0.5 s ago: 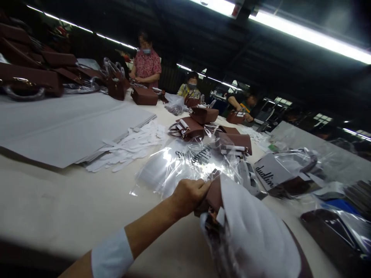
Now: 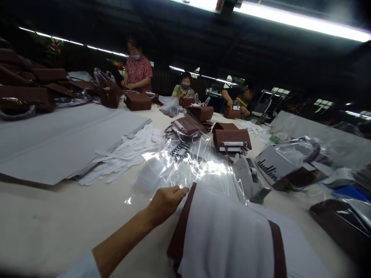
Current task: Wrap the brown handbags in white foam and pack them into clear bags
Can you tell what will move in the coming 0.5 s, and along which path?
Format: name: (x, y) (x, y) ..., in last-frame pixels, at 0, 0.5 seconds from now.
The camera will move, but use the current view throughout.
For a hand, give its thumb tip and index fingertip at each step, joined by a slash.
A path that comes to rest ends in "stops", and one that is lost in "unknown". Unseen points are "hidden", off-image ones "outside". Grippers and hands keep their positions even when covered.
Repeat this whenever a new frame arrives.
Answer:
brown handbag wrapped in white foam: (229, 236) (218, 219)
clear plastic bag with logo: (185, 170) (195, 165)
left hand: (182, 192)/(187, 189) (218, 168)/(215, 171)

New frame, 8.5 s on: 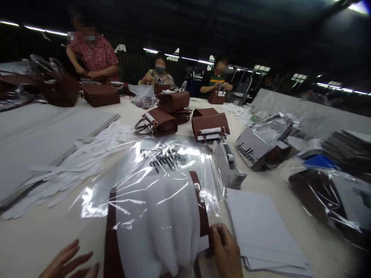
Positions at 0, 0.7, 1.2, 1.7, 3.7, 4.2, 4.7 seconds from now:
brown handbag wrapped in white foam: (158, 228) (158, 228) (158, 228) (158, 228) (158, 228) (151, 230) (153, 234)
clear plastic bag with logo: (157, 189) (156, 190) (156, 190) (156, 190) (167, 199) (155, 185) (158, 187)
white cardboard sheet: (264, 228) (264, 228) (264, 228) (267, 228) hidden (166, 215) (169, 220)
right hand: (212, 227)/(210, 236) (260, 247)/(255, 219) (255, 260)/(252, 235) (257, 259)/(254, 235) unknown

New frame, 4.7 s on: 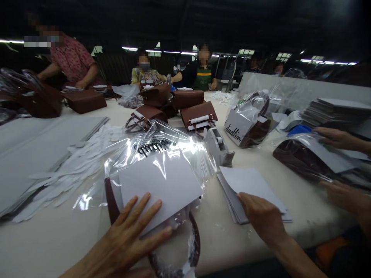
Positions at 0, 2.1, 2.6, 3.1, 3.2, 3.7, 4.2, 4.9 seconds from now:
brown handbag wrapped in white foam: (152, 207) (153, 171) (154, 172) (150, 170) (147, 169) (140, 170) (79, 185) (124, 256)
clear plastic bag with logo: (154, 174) (151, 181) (152, 182) (152, 183) (151, 182) (150, 177) (126, 176) (148, 214)
white cardboard sheet: (252, 189) hidden (186, 217) (163, 199) (161, 197) (152, 192) (116, 166) outside
left hand: (159, 261)/(170, 228) (135, 201)/(134, 196) (137, 201)/(138, 196) (132, 188)/(136, 183) (127, 183)/(132, 180) (124, 178)/(131, 175) (34, 106)/(53, 114) (35, 237)/(69, 204)

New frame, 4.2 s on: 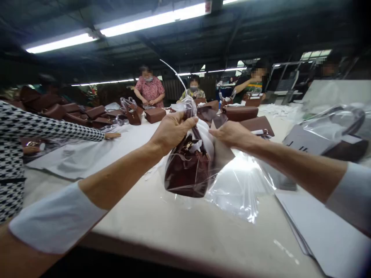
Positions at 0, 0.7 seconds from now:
brown handbag wrapped in white foam: (189, 162) (204, 222)
clear plastic bag with logo: (192, 168) (204, 212)
white cardboard sheet: (220, 153) (218, 199)
left hand: (200, 120)/(200, 123) (196, 175)/(195, 168)
right hand: (209, 134)/(220, 142) (213, 174)/(226, 184)

